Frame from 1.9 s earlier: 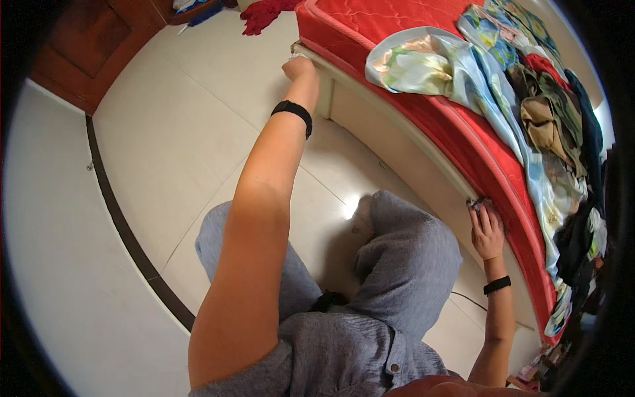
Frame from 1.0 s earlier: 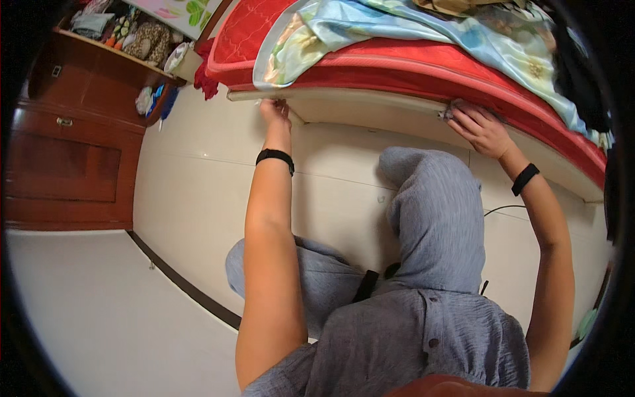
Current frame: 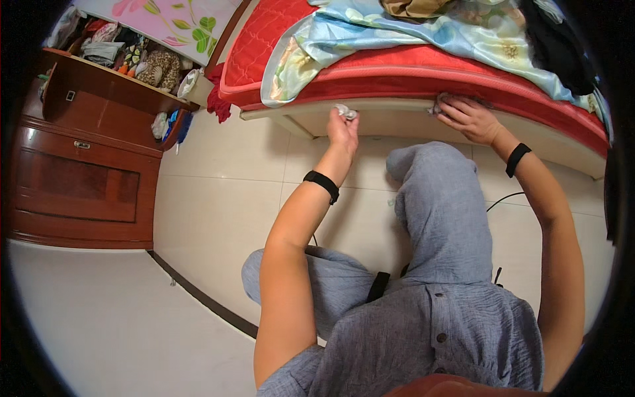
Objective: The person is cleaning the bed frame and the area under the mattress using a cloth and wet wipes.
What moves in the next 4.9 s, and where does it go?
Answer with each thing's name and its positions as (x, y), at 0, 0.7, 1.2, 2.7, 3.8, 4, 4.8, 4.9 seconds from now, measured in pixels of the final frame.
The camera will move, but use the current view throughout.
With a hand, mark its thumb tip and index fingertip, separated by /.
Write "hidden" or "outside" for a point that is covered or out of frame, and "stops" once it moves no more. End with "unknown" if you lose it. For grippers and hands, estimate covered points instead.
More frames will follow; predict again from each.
white wet wipe: (345, 112) (336, 96) (331, 100) (323, 104) (316, 110) (332, 102) (337, 97) (339, 97)
gray-brown cleaning cloth: (442, 102) (366, 131) (408, 106) (556, 146) (452, 135) (522, 151) (377, 131) (370, 140)
left hand: (332, 105)/(338, 106) (335, 95)/(327, 101) (328, 92)/(321, 95) (321, 97)/(315, 96) (318, 98)/(312, 100) (332, 91)/(325, 94) (328, 92)/(321, 96) (333, 91)/(327, 94)
right hand: (463, 122)/(442, 111) (392, 141)/(379, 134) (425, 122)/(408, 111) (567, 145)/(570, 134) (455, 134)/(456, 127) (520, 141)/(519, 142) (388, 118)/(382, 116) (379, 124)/(375, 123)

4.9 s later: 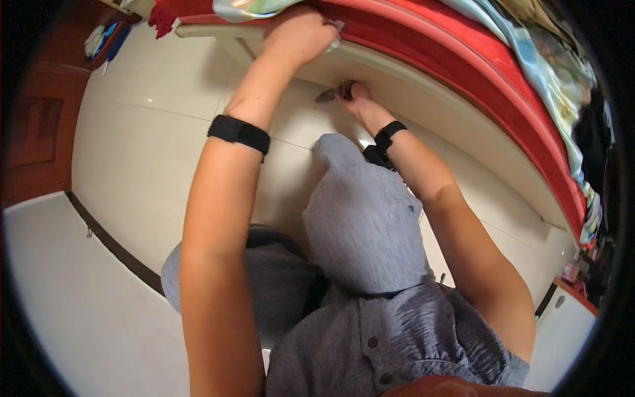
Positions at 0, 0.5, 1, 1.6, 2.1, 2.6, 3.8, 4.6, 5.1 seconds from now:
white wet wipe: (335, 35) (347, 20) hidden hidden hidden (334, 38) hidden (94, 315) (90, 330)
gray-brown cleaning cloth: (336, 93) (339, 62) (266, 53) (242, 56) (288, 61) (501, 159) hidden (562, 195) hidden
left hand: (332, 24)/(318, 25) (343, 18)/(331, 17) (345, 24)/(342, 20) (339, 20)/(336, 9) (340, 23)/(335, 17) (326, 27)/(316, 29) (215, 121)/(214, 126) (90, 315)/(99, 330) (81, 321)/(90, 330)
right hand: (355, 79)/(349, 76) (321, 57)/(324, 49) (274, 62)/(259, 54) (253, 64)/(236, 60) (302, 71)/(287, 65) (503, 166)/(497, 159) (549, 191)/(560, 200) (558, 178)/(553, 165) unknown

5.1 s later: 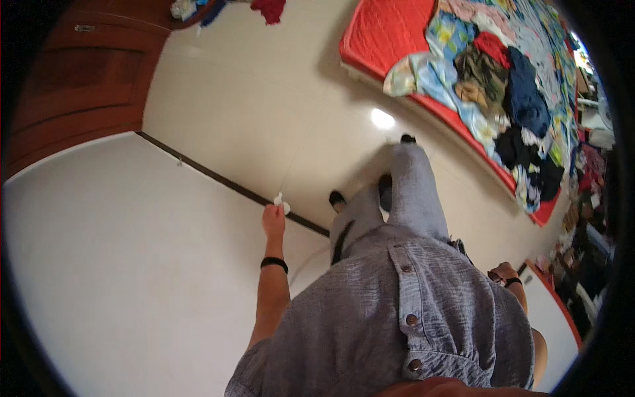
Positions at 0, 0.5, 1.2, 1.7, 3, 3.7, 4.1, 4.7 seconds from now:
white wet wipe: (282, 203) (271, 247) (233, 197) (200, 130) (202, 38) (345, 77) (427, 125) (497, 186)
gray-brown cleaning cloth: (494, 277) (472, 244) (430, 242) (407, 124) (222, 184) (243, 238) (313, 263) hidden
left hand: (279, 198)/(277, 206) (268, 243)/(272, 251) (230, 191)/(231, 204) (198, 121)/(199, 134) (207, 33)/(203, 36) (349, 75)/(339, 72) (380, 72)/(362, 69) (500, 191)/(496, 180)
right hand: (492, 266)/(497, 269) (473, 227)/(473, 231) (422, 238)/(430, 242) (405, 107)/(411, 110) (232, 175)/(230, 183) (248, 240)/(246, 243) (315, 262)/(313, 268) (370, 282)/(363, 283)

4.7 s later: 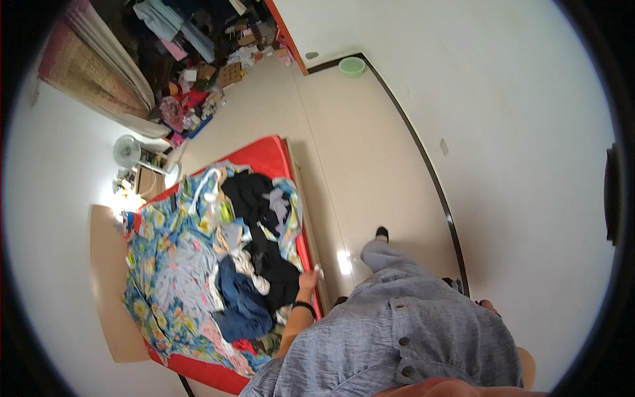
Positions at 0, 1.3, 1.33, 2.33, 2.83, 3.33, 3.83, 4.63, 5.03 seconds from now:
white wet wipe: (319, 272) (285, 90) (283, 87) (346, 62) (352, 76) (352, 78) hidden hidden hidden
gray-brown cleaning cloth: hidden (401, 97) (395, 89) (354, 60) (357, 75) (356, 75) (361, 77) (352, 79) (352, 64)
left hand: (318, 268)/(316, 275) (286, 86)/(285, 89) (286, 82)/(285, 85) (344, 62)/(343, 62) (349, 76)/(351, 77) (349, 77)/(349, 77) (349, 76)/(348, 77) (350, 79)/(349, 81) (350, 64)/(352, 66)
right hand: (475, 302)/(479, 304) (400, 95)/(401, 98) (395, 88)/(397, 91) (359, 57)/(360, 60) (355, 77)/(355, 77) (356, 73)/(359, 75) (357, 78)/(358, 79) (352, 77)/(354, 79) (350, 61)/(353, 62)

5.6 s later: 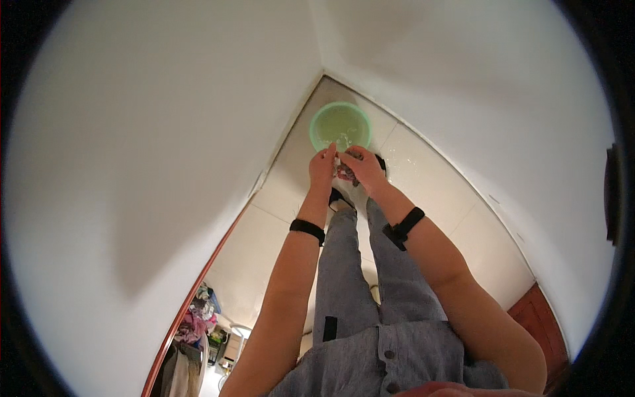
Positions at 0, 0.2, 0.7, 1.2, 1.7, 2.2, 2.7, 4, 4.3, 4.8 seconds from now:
white wet wipe: (335, 161) hidden hidden hidden hidden (262, 231) (309, 205) hidden (527, 285) (532, 294)
gray-brown cleaning cloth: (348, 167) (347, 170) (325, 175) (315, 181) (427, 246) (474, 275) hidden hidden (429, 346) (479, 346)
left hand: (332, 147)/(335, 150) (333, 154)/(340, 159) (322, 166)/(338, 160) (318, 173)/(325, 192) (302, 191)/(317, 190) (273, 211)/(276, 197) (318, 215)/(315, 191) (514, 263)/(516, 258) (526, 288)/(528, 283) (536, 289)/(536, 289)
right hand: (341, 152)/(340, 153) (340, 171)/(338, 164) (321, 182)/(331, 178) (312, 189)/(322, 193) (269, 203)/(290, 190) (471, 277)/(479, 257) (362, 347)/(363, 345) (422, 351)/(420, 351) (434, 346)/(428, 344) (478, 348)/(477, 348)

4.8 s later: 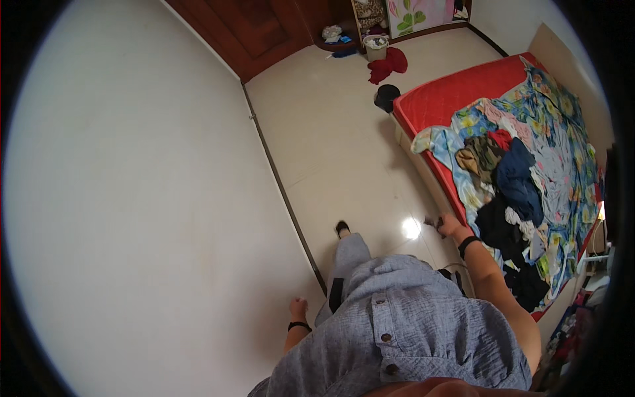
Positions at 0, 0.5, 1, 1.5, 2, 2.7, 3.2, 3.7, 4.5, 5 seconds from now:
white wet wipe: (301, 259) (271, 183) (296, 117) (317, 68) (333, 36) (352, 27) (388, 17) (454, 14) (455, 35) hidden
gray-brown cleaning cloth: (435, 224) (420, 202) (402, 135) (399, 108) (374, 85) (421, 61) (422, 60) (386, 32) (392, 52) (379, 54)
left hand: (304, 296)/(305, 300) (271, 177)/(269, 179) (279, 106)/(278, 108) (303, 65)/(302, 67) (333, 34)/(334, 35) (356, 26)/(356, 28) (395, 17)/(394, 19) (457, 15)/(457, 16) (456, 36)/(455, 37) (451, 46)/(451, 45)
right hand: (439, 224)/(439, 221) (416, 201)/(419, 204) (400, 132)/(402, 137) (396, 105)/(401, 110) (371, 81)/(373, 89) (417, 58)/(419, 63) (420, 58)/(422, 62) (385, 30)/(383, 32) (389, 46)/(390, 49) (380, 64)/(377, 66)

